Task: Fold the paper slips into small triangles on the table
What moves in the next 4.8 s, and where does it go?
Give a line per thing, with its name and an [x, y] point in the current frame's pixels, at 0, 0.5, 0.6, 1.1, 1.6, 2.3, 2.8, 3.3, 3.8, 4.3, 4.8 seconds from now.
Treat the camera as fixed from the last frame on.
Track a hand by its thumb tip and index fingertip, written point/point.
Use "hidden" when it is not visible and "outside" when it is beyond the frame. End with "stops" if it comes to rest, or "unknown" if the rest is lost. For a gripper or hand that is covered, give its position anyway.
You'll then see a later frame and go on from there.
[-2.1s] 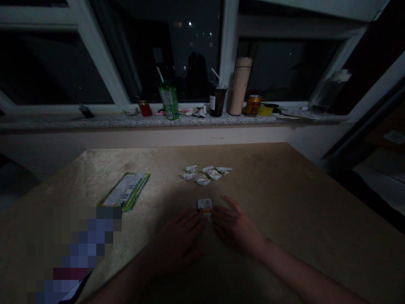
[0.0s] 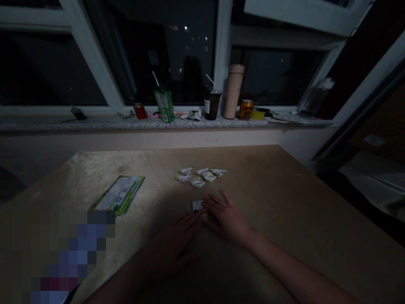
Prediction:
small printed paper slip: [200, 209] [200, 214] [201, 213] [200, 209] [208, 210] [210, 213] [210, 214] [207, 216] [206, 215] [201, 207] [202, 209]
left hand: [198, 258]/[206, 222] [193, 235]/[198, 210] [194, 236]/[199, 211] [194, 236]/[200, 211] [196, 244]/[205, 219] [198, 261]/[211, 228] unknown
right hand: [205, 223]/[201, 206] [206, 223]/[201, 209] [203, 228]/[200, 208] [203, 218]/[199, 208] [218, 205]/[212, 197] [212, 206]/[210, 200] [214, 206]/[211, 198] [209, 241]/[206, 228] [205, 233]/[202, 223] [210, 223]/[202, 223] [208, 216]/[211, 211]

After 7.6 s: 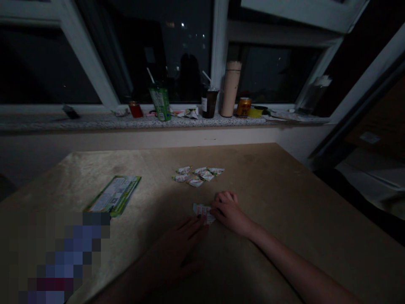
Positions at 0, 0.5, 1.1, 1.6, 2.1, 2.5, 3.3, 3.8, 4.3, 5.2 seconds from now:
left hand: [200, 266]/[212, 227] [201, 267]/[212, 227] [202, 266]/[212, 228] [199, 267]/[209, 229] [200, 270]/[209, 227] [201, 271]/[211, 229] [202, 275]/[212, 229] [205, 274]/[213, 224] [206, 267]/[213, 223] [205, 267]/[213, 225]
right hand: [212, 211]/[214, 213] [211, 210]/[213, 213] [212, 210]/[213, 213] [212, 210]/[214, 213] [212, 210]/[213, 213] [212, 210]/[214, 213] [212, 210]/[213, 213] [212, 210]/[214, 211] [218, 237]/[209, 222] [212, 246]/[208, 225]

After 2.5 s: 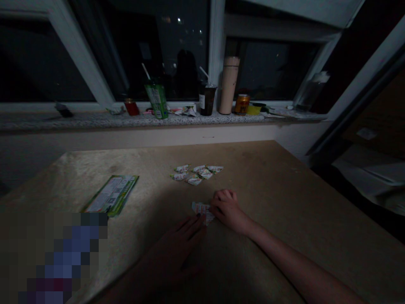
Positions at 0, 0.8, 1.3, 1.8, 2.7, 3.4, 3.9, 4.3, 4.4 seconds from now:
right hand: [211, 208]/[213, 211] [211, 208]/[212, 211] [211, 208]/[213, 209] [218, 234]/[208, 220] [211, 244]/[207, 223] [212, 242]/[205, 223] [217, 227]/[209, 223] [219, 224]/[211, 220] [219, 224]/[211, 221]

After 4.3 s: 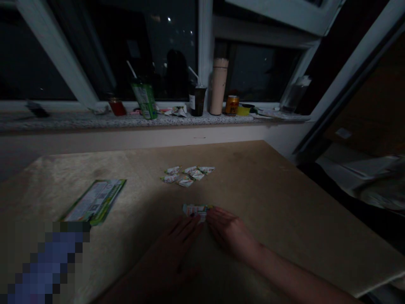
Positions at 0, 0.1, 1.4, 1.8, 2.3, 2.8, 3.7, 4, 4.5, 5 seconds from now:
left hand: [196, 270]/[204, 224] [196, 270]/[204, 225] [197, 270]/[204, 225] [196, 269]/[205, 226] [198, 277]/[204, 226] [195, 268]/[205, 229] [190, 248]/[197, 219] [190, 240]/[194, 216] [190, 232]/[193, 215] [186, 228]/[195, 220]
right hand: [211, 226]/[203, 222] [210, 226]/[203, 223] [216, 218]/[209, 214] [216, 218]/[209, 214] [215, 219]/[209, 215] [215, 220]/[209, 214] [211, 233]/[202, 224] [209, 239]/[200, 235] [206, 248]/[195, 242] [209, 228]/[206, 222]

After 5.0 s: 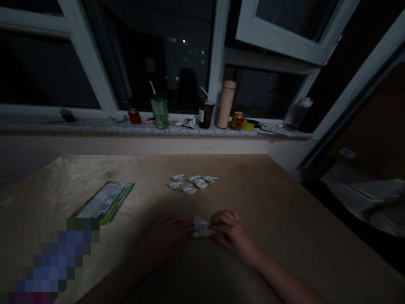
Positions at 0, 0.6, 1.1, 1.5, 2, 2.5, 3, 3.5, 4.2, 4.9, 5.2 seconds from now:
small printed paper slip: [202, 227] [197, 225] [195, 226] [195, 226] [196, 221] [195, 223] [199, 222] [201, 223] stops
left hand: [188, 236]/[197, 229] [189, 234]/[196, 223] [190, 229]/[193, 223] [190, 227]/[192, 223] [199, 259]/[204, 234] [203, 282]/[203, 239] [198, 278]/[200, 234] [198, 277]/[201, 230] [197, 275]/[201, 229] [197, 276]/[201, 229] [191, 264]/[202, 231]
right hand: [211, 237]/[207, 231] [206, 226]/[206, 229] [198, 231]/[201, 228] [197, 228]/[201, 225] [200, 224]/[202, 224] [199, 225]/[202, 223] [199, 226]/[203, 222] [202, 227]/[201, 203] [207, 230]/[204, 201] [212, 231]/[202, 205] [212, 230]/[202, 205]

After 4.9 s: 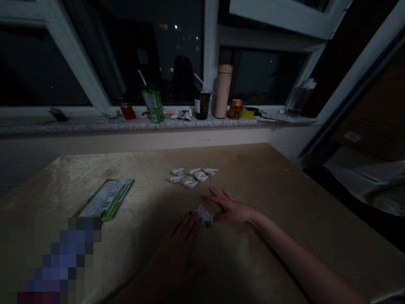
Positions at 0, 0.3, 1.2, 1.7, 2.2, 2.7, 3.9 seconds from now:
small printed paper slip: [205, 217] [204, 217] [198, 212] [198, 210] [196, 212] [197, 211] [194, 212]
left hand: [201, 264]/[204, 221] [195, 254]/[204, 222] [186, 245]/[196, 218] [185, 244]/[194, 219] [179, 243]/[190, 222] [182, 243]/[193, 222] [191, 253]/[198, 230]
right hand: [214, 221]/[204, 197] [214, 221]/[203, 197] [206, 226]/[199, 221] [206, 228]/[194, 220] [203, 229]/[193, 220] [202, 230]/[192, 220] [200, 235]/[193, 217]

